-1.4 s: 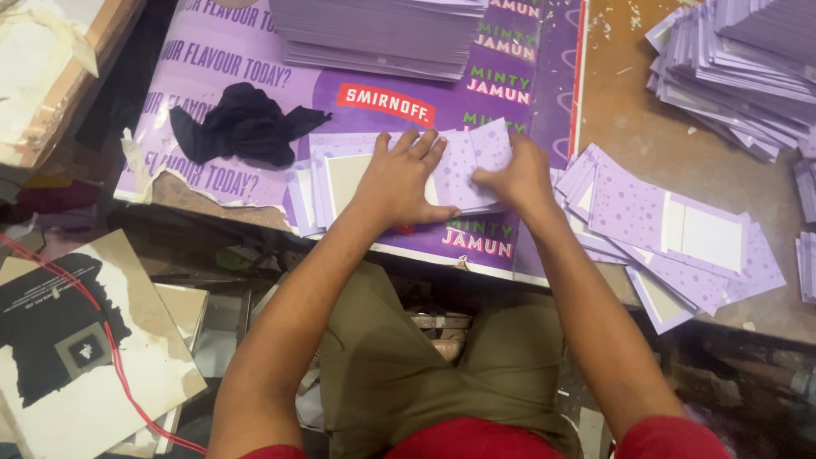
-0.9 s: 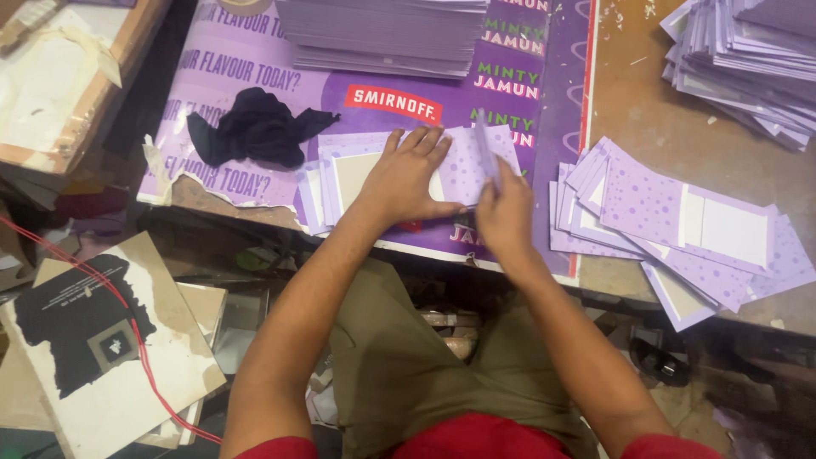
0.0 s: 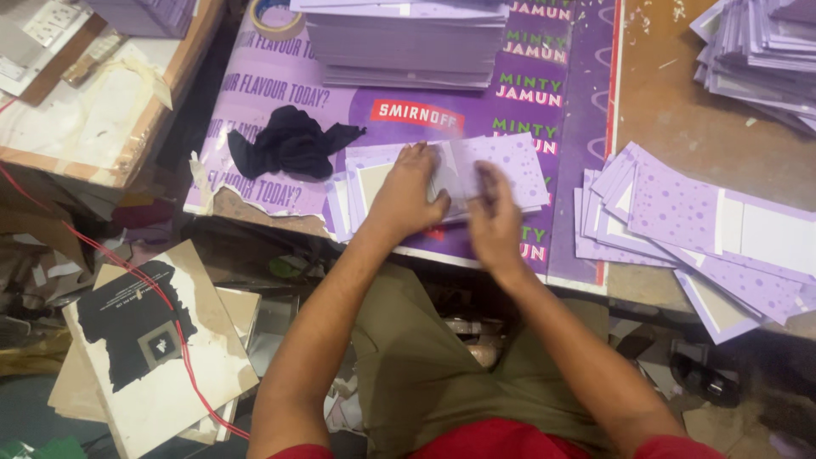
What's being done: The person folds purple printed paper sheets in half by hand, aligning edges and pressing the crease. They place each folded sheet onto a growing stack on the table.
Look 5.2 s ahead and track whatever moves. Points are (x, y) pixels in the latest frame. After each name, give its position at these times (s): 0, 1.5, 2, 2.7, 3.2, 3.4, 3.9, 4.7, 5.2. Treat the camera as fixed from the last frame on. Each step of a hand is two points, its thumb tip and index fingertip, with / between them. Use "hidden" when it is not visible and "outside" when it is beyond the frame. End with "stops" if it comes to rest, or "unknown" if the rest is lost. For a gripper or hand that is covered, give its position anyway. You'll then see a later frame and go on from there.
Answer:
right hand: (471, 195)/(482, 159) (490, 186)/(483, 178) (466, 194)/(474, 170) (451, 209)/(465, 169) (449, 213)/(460, 180) (453, 207)/(484, 162) (443, 219)/(464, 174) (452, 209)/(450, 168) (489, 180)/(493, 163)

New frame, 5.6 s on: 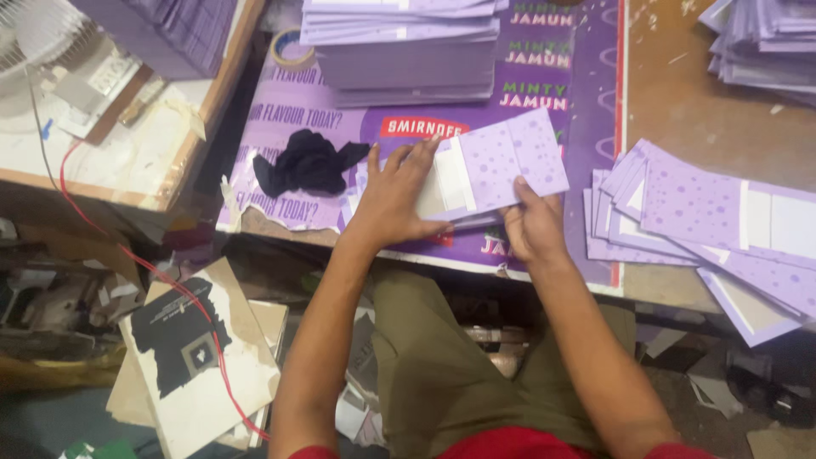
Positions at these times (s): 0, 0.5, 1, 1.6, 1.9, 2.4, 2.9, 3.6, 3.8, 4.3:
purple dotted paper sheet: (467, 172) (473, 173) (456, 175) (439, 189) (435, 183) (443, 187) (454, 187) (413, 70) (389, 5) outside
left hand: (449, 231)/(433, 131) (423, 208)/(430, 188) (445, 204)/(442, 190) (385, 175)/(360, 147) (381, 176)/(360, 149) (403, 200)/(367, 166) (431, 243)/(399, 163) (326, 87)/(329, 73) outside (446, 13)/outside
right hand: (520, 177)/(522, 154) (574, 150)/(540, 138) (516, 174)/(529, 128) (490, 175)/(512, 124) (430, 175)/(435, 137) (524, 148)/(531, 130) (529, 149)/(523, 143) (533, 154)/(532, 144) (531, 161)/(532, 152) (533, 161)/(535, 153)

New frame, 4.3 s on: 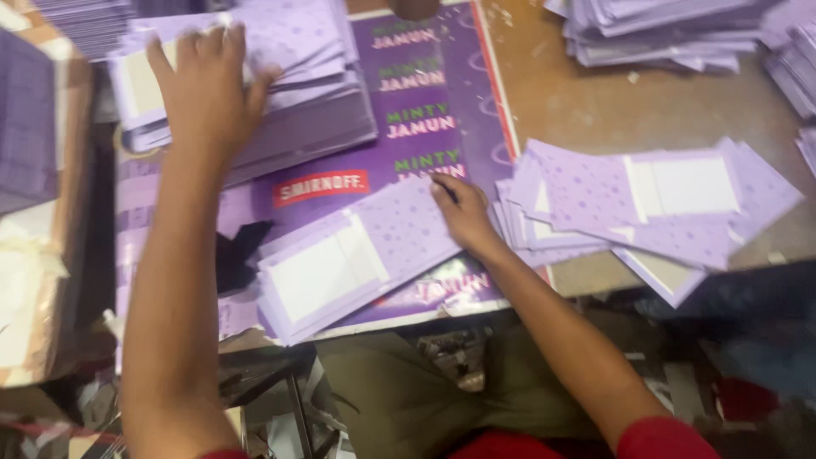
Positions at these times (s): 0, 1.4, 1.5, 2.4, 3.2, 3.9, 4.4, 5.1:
purple dotted paper sheet: (363, 249) (377, 243) (367, 234) (357, 258) (351, 265) (352, 265) (352, 262) (350, 273)
left hand: (284, 81)/(250, 49) (366, 277)/(303, 205) (335, 242)/(317, 220) (346, 251)/(344, 224) (403, 299)/(353, 219) (404, 296)/(355, 218) (404, 298)/(356, 217) (399, 286)/(359, 219)
right hand: (435, 191)/(435, 179) (423, 187)/(417, 146) (448, 143)/(424, 129) (418, 230)/(420, 200) (408, 274)/(422, 213) (413, 275)/(430, 215) (387, 233)/(400, 175) (404, 279)/(380, 243)

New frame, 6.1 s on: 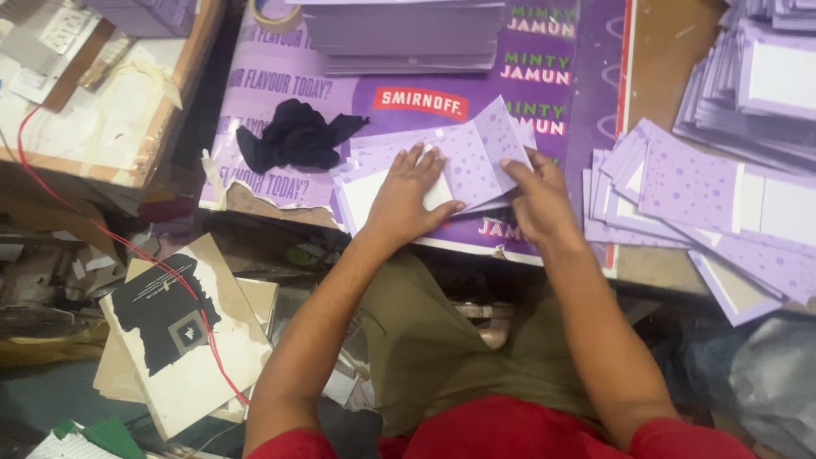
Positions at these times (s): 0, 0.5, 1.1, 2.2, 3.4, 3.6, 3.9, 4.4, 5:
purple dotted paper sheet: (440, 172) (441, 177) (428, 189) (446, 178) (445, 176) (442, 175) (452, 136) hidden hidden
purple dotted paper sheet: (508, 160) (508, 160) (508, 160) (508, 160) (508, 160) (508, 160) (508, 160) (508, 160) (455, 170)
left hand: (463, 206)/(442, 157) (445, 228)/(421, 140) (448, 227)/(427, 147) (459, 224)/(456, 158) (446, 224)/(429, 137) (440, 224)/(427, 135) (421, 160)/(418, 146) unknown
right hand: (507, 160)/(513, 146) (479, 184)/(488, 158) (443, 214)/(466, 165) (445, 225)/(463, 163) (477, 185)/(502, 139) (490, 192)/(533, 124) (502, 204)/(553, 115) (502, 203)/(549, 125) (514, 182)/(544, 144)

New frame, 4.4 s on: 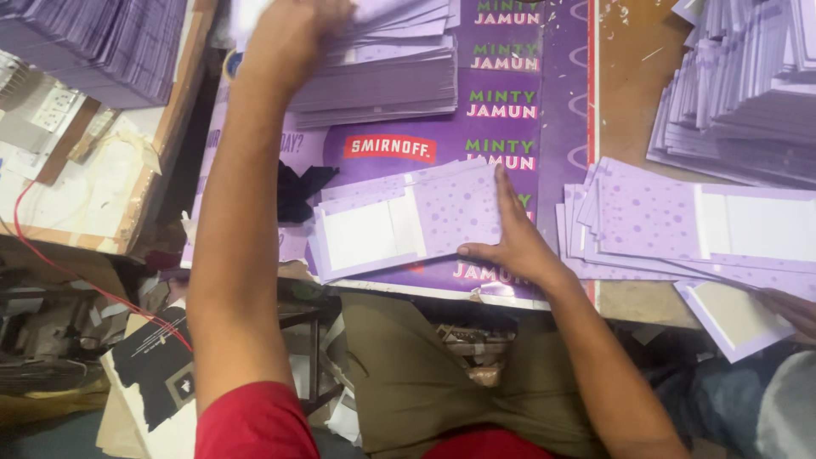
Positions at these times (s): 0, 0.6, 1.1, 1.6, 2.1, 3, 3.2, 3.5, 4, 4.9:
purple dotted paper sheet: (411, 223) (396, 240) (378, 253) (403, 251) (429, 232) (378, 238) (388, 236) (384, 239) (370, 243) (411, 243)
right hand: (457, 253)/(502, 167) (468, 231)/(497, 188) (456, 216)/(487, 180) (458, 213)/(502, 172) (456, 210)/(498, 170) (445, 236)/(448, 197) (476, 217)/(484, 197) (470, 204)/(471, 190) (403, 251)/(410, 207) (480, 212)/(519, 180)

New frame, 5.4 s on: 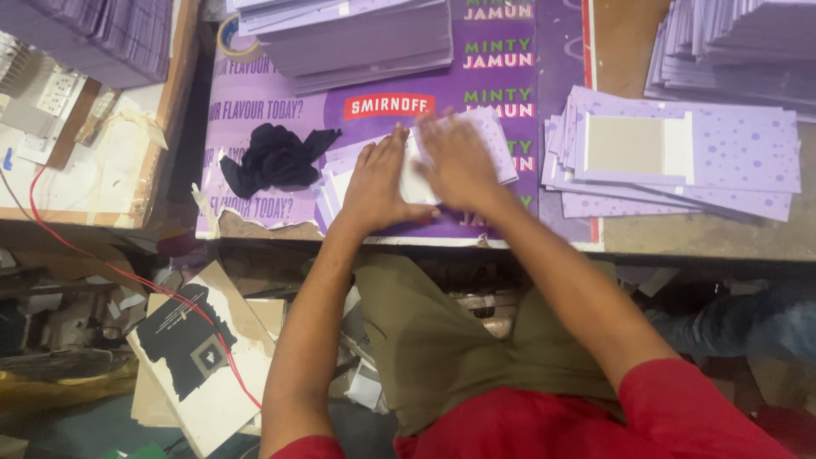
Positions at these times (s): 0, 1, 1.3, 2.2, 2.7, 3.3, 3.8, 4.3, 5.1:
purple dotted paper sheet: (414, 170) (414, 167) (420, 151) (400, 191) (406, 150) outside hidden hidden hidden
purple dotted paper sheet: (472, 152) (472, 152) (472, 152) (472, 152) (472, 152) (438, 164) (412, 173) (407, 170) (381, 167)
left hand: (429, 212)/(401, 131) (431, 218)/(404, 132) (432, 203)/(400, 116) (393, 230)/(395, 227) (328, 153)/(339, 142) outside (441, 204)/(410, 141) (439, 203)/(402, 144) (420, 210)/(413, 162)
right hand: (416, 161)/(423, 114) (479, 147)/(496, 134) (489, 141)/(489, 126) (483, 149)/(498, 114) (506, 141)/(521, 118) (499, 162)/(527, 148) (475, 171)/(495, 144) (475, 145)/(466, 127) (394, 176)/(397, 161)

